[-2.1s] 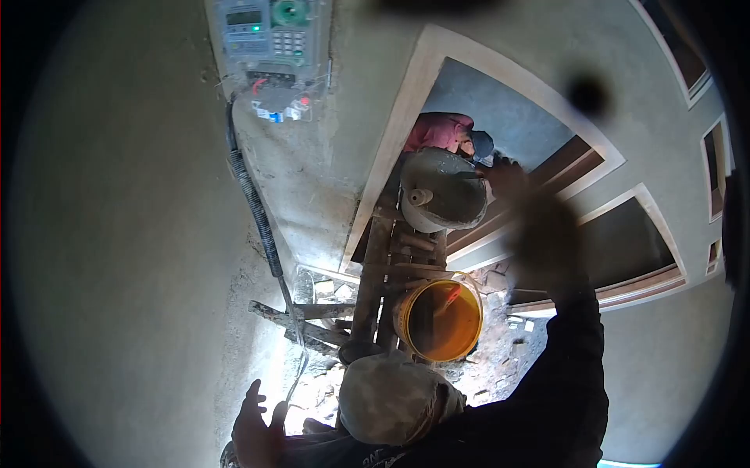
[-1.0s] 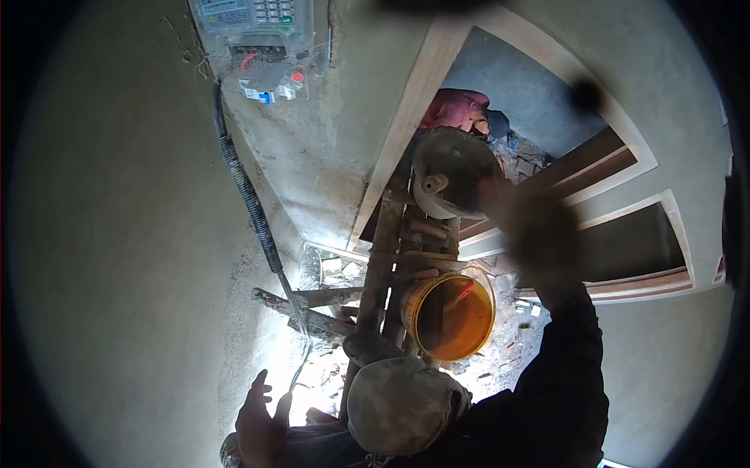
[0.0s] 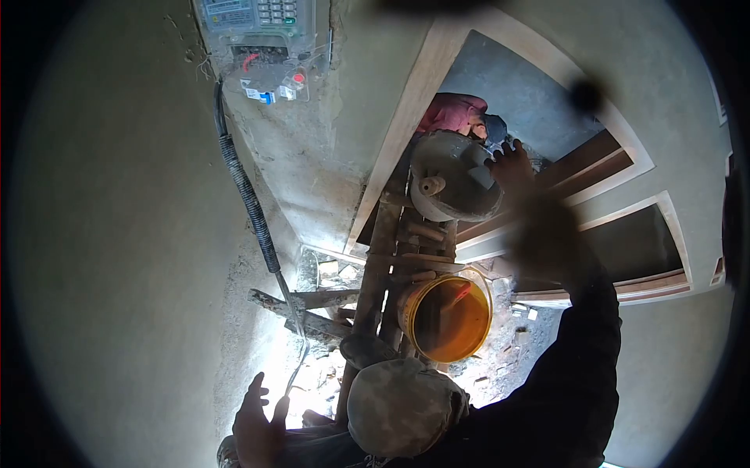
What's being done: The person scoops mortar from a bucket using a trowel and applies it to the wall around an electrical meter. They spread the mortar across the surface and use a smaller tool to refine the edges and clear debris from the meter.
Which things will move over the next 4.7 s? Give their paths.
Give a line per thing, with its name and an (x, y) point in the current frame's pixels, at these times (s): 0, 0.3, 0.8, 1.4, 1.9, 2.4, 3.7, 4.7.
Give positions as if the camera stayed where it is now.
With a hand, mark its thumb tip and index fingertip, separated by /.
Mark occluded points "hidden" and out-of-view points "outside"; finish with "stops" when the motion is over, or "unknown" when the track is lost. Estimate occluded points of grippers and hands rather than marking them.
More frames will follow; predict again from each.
small rectangular finishing trowel: (483, 174) (493, 175) (483, 158) (463, 150) hidden hidden (470, 153) (423, 97)
left hand: (286, 400)/(258, 375) (286, 393)/(260, 368) (288, 395)/(260, 370) (289, 396)/(262, 372) (292, 401)/(264, 374) (291, 399)/(264, 375) (298, 405)/(269, 377) (300, 407)/(268, 378)
right hand: (493, 164)/(492, 160) (494, 173)/(494, 170) (496, 166)/(495, 158) (475, 174)/(468, 156) (466, 165)/(460, 154) (469, 174)/(465, 159) (477, 173)/(476, 168) (443, 136)/(457, 118)

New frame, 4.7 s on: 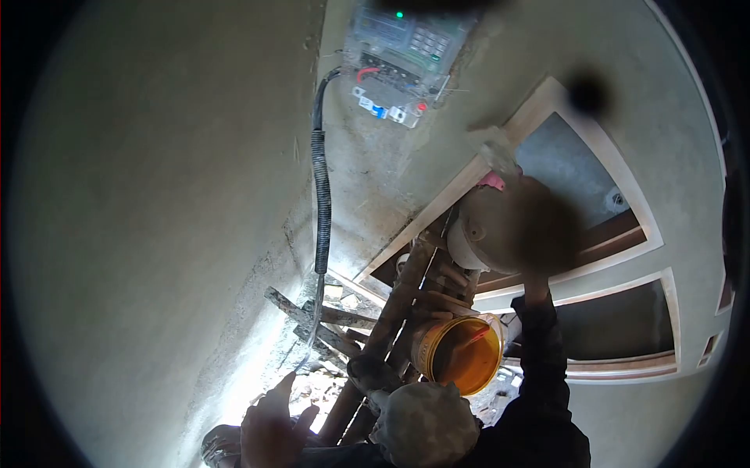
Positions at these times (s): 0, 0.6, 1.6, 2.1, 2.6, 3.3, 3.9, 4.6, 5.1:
small rectangular finishing trowel: (502, 154) (474, 124) (460, 138) (483, 113) (484, 107) (517, 119) (494, 133) (526, 187) (539, 233)
left hand: (316, 409)/(289, 374) (319, 421)/(291, 385) (319, 427)/(292, 392) (318, 426)/(292, 390) (319, 427)/(291, 391) (316, 426)/(290, 390) (318, 429)/(293, 393) (318, 424)/(295, 387) (427, 340)/(428, 309)
right hand: (509, 191)/(524, 178) (489, 146)/(508, 140) (472, 162)/(494, 168) (493, 142)/(519, 146) (501, 126)/(527, 130) (531, 145)/(554, 162) (512, 167)/(533, 179) (541, 210)/(559, 216) (543, 256)/(555, 251)

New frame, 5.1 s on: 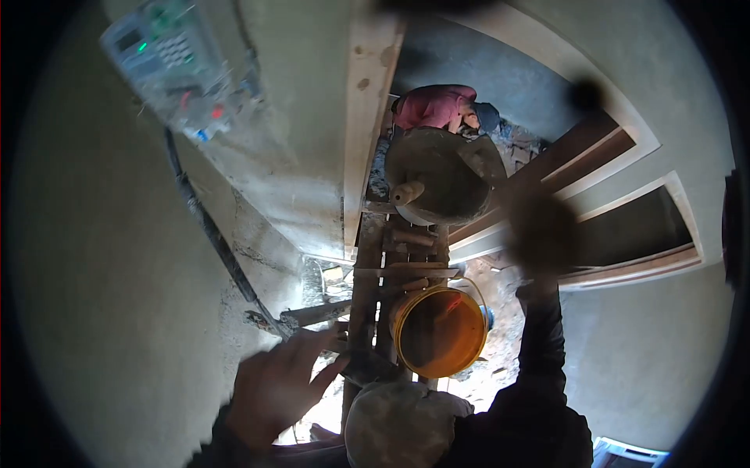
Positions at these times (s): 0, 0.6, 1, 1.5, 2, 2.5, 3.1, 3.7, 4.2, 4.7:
small rectangular finishing trowel: (486, 167) (508, 213) (509, 215) (509, 197) (497, 199) (507, 179) (494, 202) (285, 0) outside (269, 16)
pointed trowel with wooden handle: (411, 191) (426, 164) (424, 159) (432, 165) (425, 173) (420, 178) (423, 199) (416, 187) (409, 187) (403, 185)
left hand: (342, 361)/(330, 328) (424, 174)/(416, 163) (403, 178)/(410, 151) (408, 188)/(395, 168) (405, 223)/(390, 205) (377, 221)/(379, 205) (408, 229)/(391, 214) (403, 235)/(381, 217) (397, 238)/(375, 219) (391, 237)/(368, 220)
right hand: (500, 194)/(515, 185) (516, 246)/(528, 243) (518, 246)/(531, 243) (519, 230)/(533, 218) (516, 215)/(499, 220) (539, 200)/(522, 206) (488, 214)/(494, 187) (335, 22)/(344, 17) outside (349, 22)/(381, 17)

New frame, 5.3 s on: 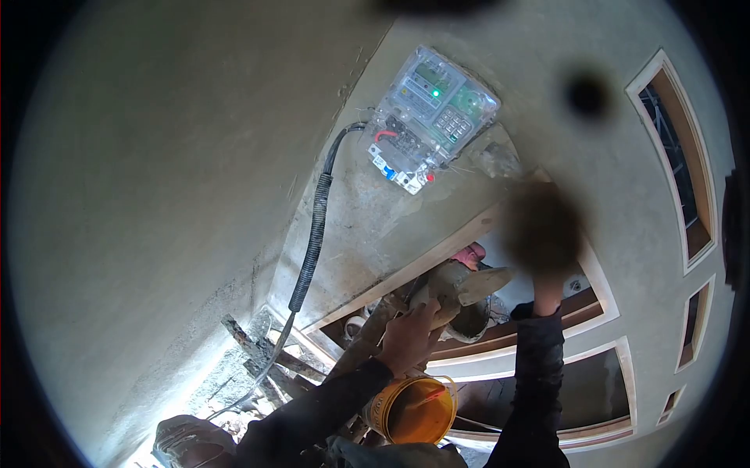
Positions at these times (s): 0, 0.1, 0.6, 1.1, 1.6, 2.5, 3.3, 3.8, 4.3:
small rectangular finishing trowel: (500, 160) (496, 158) (507, 156) (515, 258) (511, 323) (490, 183) (480, 171) (497, 192) (469, 205)
pointed trowel with wooden handle: (466, 294) (469, 294) (462, 293) (463, 287) (459, 282) (455, 298) stops
left hand: (442, 326)/(437, 305) (442, 326)/(437, 306) (438, 324)/(433, 304) (440, 319)/(431, 302) (441, 310)/(426, 293) (443, 323)/(428, 306) stops
right hand: (527, 194)/(537, 196) (521, 190)/(531, 190) (530, 184)/(541, 183) (526, 317)/(529, 309) (506, 338)/(513, 328) (510, 227)/(506, 204) (507, 207)/(495, 182) (520, 244)/(515, 220) (487, 243)/(481, 219)

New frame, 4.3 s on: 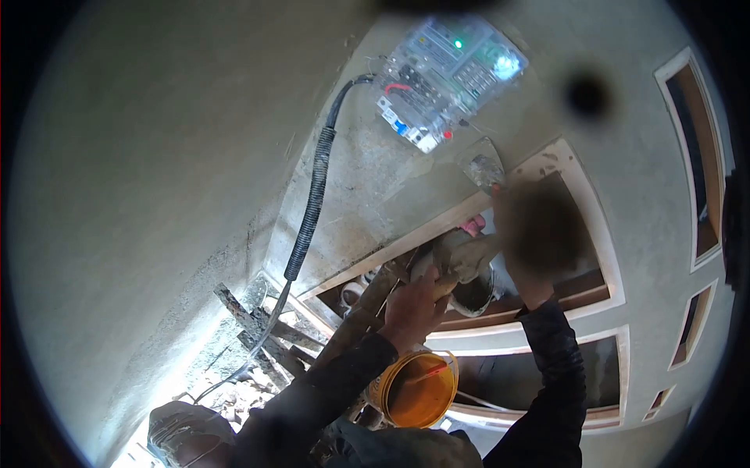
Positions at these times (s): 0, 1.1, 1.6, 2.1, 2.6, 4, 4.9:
small rectangular finishing trowel: (485, 170) (509, 286) (516, 279) (522, 267) (540, 107) (530, 105) (490, 168)
pointed trowel with wooden handle: (459, 268) (473, 259) (476, 263) (475, 278) (473, 275) (448, 285) (449, 281)
left hand: (448, 295)/(436, 274) (444, 290)/(449, 274) (435, 289)/(443, 278) (451, 304)/(448, 283) (449, 304)/(445, 280) (447, 307)/(445, 280) (444, 309)/(440, 282)
right hand: (502, 212)/(498, 185) (527, 299)/(513, 295) (539, 305)/(528, 297) (536, 283)/(533, 262) (561, 157)/(561, 127) (507, 125)/(534, 102) (468, 206)/(495, 173)

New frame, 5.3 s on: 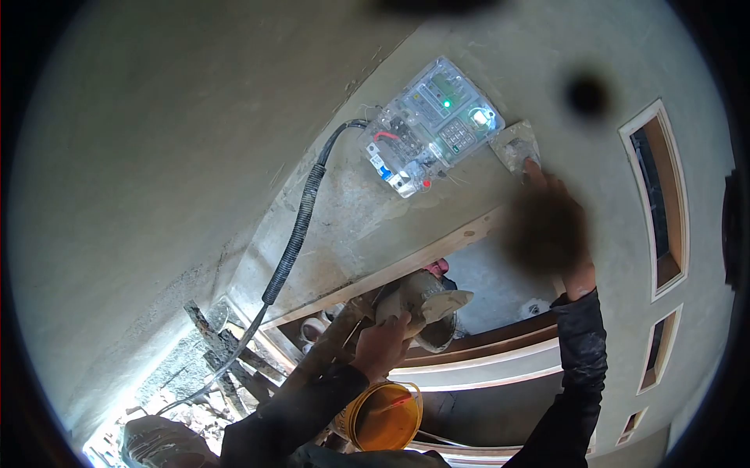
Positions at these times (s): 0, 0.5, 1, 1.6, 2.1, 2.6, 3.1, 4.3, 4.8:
small rectangular finishing trowel: (519, 150) (510, 151) (553, 174) (502, 168) (445, 198) (506, 160) (454, 192) (420, 220) (471, 348)
pointed trowel with wooden handle: (431, 311) (430, 313) (434, 314) (430, 314) (424, 317) (425, 317) (411, 311) (434, 307) (437, 310)
right hand: (534, 195)/(535, 158) (539, 194)/(523, 154) (545, 225)/(555, 185) (485, 178)/(513, 154) (418, 215)/(449, 193) (474, 178)/(507, 156) (432, 203)/(465, 182) (400, 237)/(429, 213) (469, 363)/(472, 349)

